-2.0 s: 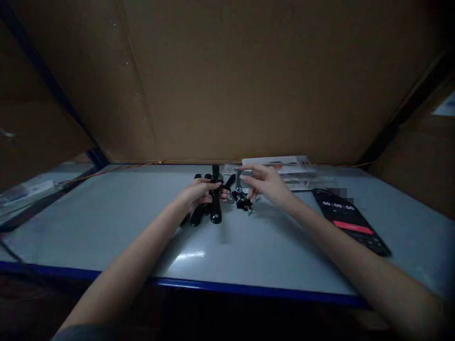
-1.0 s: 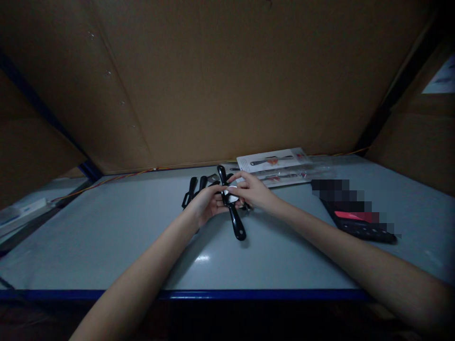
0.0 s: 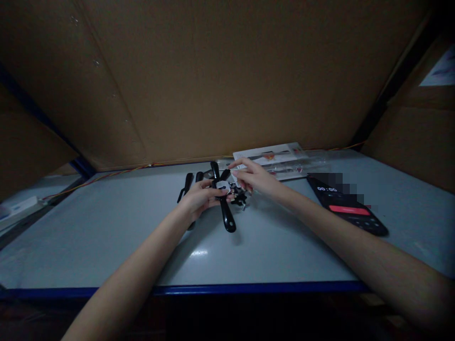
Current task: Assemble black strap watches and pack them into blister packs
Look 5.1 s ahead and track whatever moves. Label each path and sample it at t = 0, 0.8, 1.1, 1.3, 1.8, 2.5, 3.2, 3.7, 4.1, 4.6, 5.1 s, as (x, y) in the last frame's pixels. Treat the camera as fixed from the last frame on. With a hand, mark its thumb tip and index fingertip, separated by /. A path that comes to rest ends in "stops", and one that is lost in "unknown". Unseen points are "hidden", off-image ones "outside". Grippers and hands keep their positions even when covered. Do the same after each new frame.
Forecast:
black two-handled spokeshave body: (222, 195) (215, 190) (218, 193) (220, 197) (227, 206) stops
small black clamp plate: (240, 198) (240, 198) (241, 198) (241, 190) (233, 199) (230, 195) (222, 192) (224, 193) (225, 195) hidden hidden
small silver thumbscrew: (243, 207) (243, 207) (243, 207) (243, 207) (243, 207) (243, 207) (244, 210) (242, 195) (223, 190) stops
left hand: (229, 193)/(228, 184) (219, 185)/(218, 180) (222, 186)/(222, 183) (223, 184)/(226, 185) (227, 184)/(237, 195) (234, 205)/(238, 196) (232, 201)/(229, 193) stops
right hand: (233, 173)/(230, 170) (242, 206)/(244, 197) (244, 201)/(248, 197) (242, 187)/(244, 185) (233, 195)/(224, 184) (231, 184)/(229, 181) (246, 219)/(246, 209) (240, 198)/(243, 194) (224, 191)/(227, 194) (224, 193)/(229, 193) (225, 190)/(225, 195)

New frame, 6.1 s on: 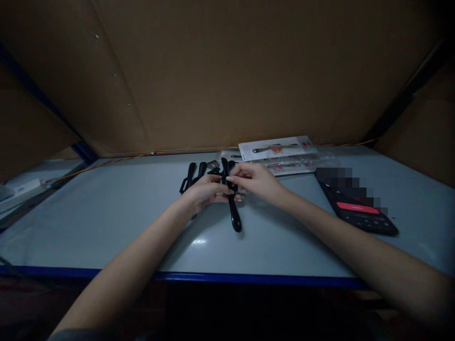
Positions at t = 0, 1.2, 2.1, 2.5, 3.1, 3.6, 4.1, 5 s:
right hand: (229, 179)/(232, 182) (232, 178)/(229, 183) (233, 177)/(228, 181) (236, 173)/(239, 180) (231, 185)/(233, 181) (232, 184)/(239, 185) (234, 187)/(232, 179) (235, 187)/(235, 180)

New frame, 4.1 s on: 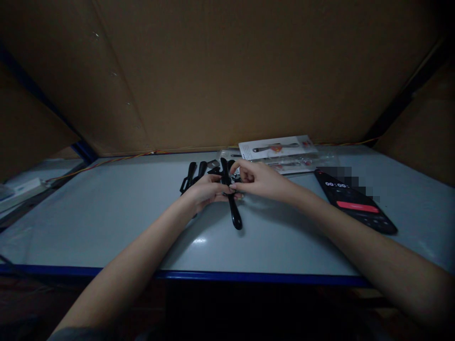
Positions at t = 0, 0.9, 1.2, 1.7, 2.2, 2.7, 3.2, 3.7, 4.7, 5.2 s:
right hand: (234, 187)/(232, 178) (235, 187)/(235, 180) (234, 187)/(237, 182) (234, 179)/(237, 180) (231, 182)/(242, 186) (234, 184)/(231, 178) (230, 180)/(240, 187) (233, 180)/(234, 178) (231, 183)/(238, 182) (235, 186)/(235, 183)

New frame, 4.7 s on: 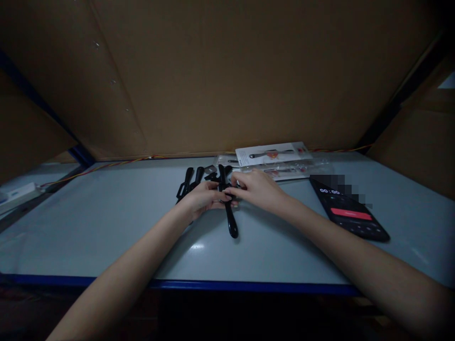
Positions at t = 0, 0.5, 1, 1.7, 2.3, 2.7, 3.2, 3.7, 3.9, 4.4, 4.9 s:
black two-handled spokeshave body: (227, 199) (227, 199) (227, 200) (227, 199) (228, 200) (228, 200) (229, 200) (228, 199) (226, 192) (219, 188) (222, 192)
left hand: (231, 200)/(234, 190) (231, 201)/(234, 190) (230, 200)/(233, 190) (231, 201)/(234, 191) (233, 202)/(235, 192) (233, 202)/(236, 190) (233, 202)/(236, 191) (233, 200)/(234, 189) (230, 191)/(230, 183) (223, 179)/(221, 178) (224, 180)/(224, 180)
right hand: (228, 190)/(235, 189) (232, 192)/(231, 190) (228, 187)/(234, 195) (230, 187)/(236, 194) (229, 190)/(236, 192) (231, 188)/(238, 195) (229, 190)/(237, 192) (231, 183)/(239, 191) (234, 173)/(239, 177) (274, 159)/(268, 139) (291, 157)/(289, 157)

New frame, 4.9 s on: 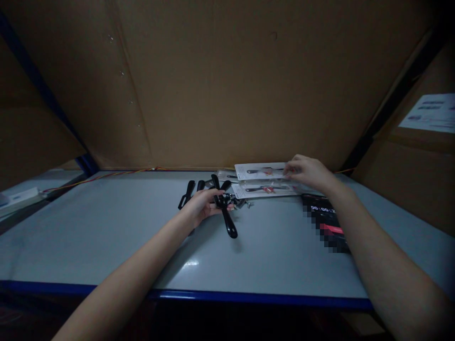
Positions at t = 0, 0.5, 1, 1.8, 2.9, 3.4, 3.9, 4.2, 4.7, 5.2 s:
black two-handled spokeshave body: (223, 205) (231, 210) (228, 201) (227, 208) (226, 194) (224, 191) (220, 176) (217, 189) (222, 204) (223, 210)
clear plastic blister shell: (290, 177) (234, 207) (227, 200) (234, 210) (231, 196) (227, 191) (222, 175) (219, 188) (219, 206) (219, 214)
yellow and white backing card: (267, 170) (267, 170) (267, 170) (267, 170) (267, 170) (267, 170) (267, 170) (267, 170) (267, 170) (273, 161)
left hand: (225, 194)/(225, 194) (220, 182)/(233, 197) (229, 195)/(232, 189) (224, 188)/(232, 196) (202, 172)/(223, 181) (223, 184)/(224, 184) (215, 177)/(220, 180) (222, 186)/(222, 184) (227, 199)/(225, 194) (231, 205)/(231, 196)
right hand: (285, 175)/(284, 175) (240, 194)/(228, 200) (251, 192)/(234, 173) (245, 204)/(221, 200) (226, 199)/(238, 199) (226, 198)/(230, 190) (241, 191)/(238, 190) (228, 204)/(224, 201) (258, 179)/(253, 164) unknown

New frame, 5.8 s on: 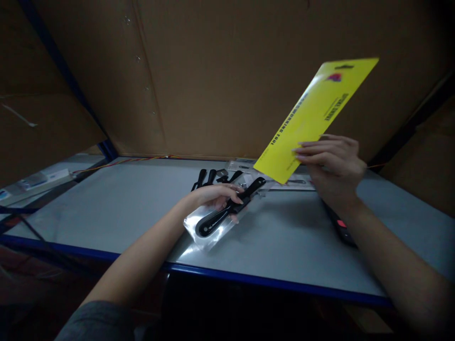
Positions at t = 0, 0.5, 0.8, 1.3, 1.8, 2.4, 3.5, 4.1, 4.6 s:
clear plastic blister shell: (229, 207) (231, 208) (232, 209) (232, 206) (228, 207) (231, 206) hidden hidden (166, 174)
yellow and white backing card: (313, 118) (313, 133) (326, 126) (311, 139) (284, 153) (239, 200) (231, 175) (232, 162) (171, 170)
left hand: (240, 202)/(247, 191) (238, 206)/(247, 193) (238, 207)/(248, 192) (237, 205)/(246, 191) (242, 202)/(248, 188) (250, 193)/(251, 198) (233, 166)/(229, 164) (231, 165)/(224, 152) (169, 180)/(169, 166)
right hand: (303, 160)/(299, 166) (307, 159)/(301, 164) (313, 158)/(308, 162) (303, 166)/(295, 167) (317, 159)/(318, 139) (276, 168)/(270, 162) (232, 217)/(231, 206) (240, 204)/(235, 199) (258, 185)/(256, 185)

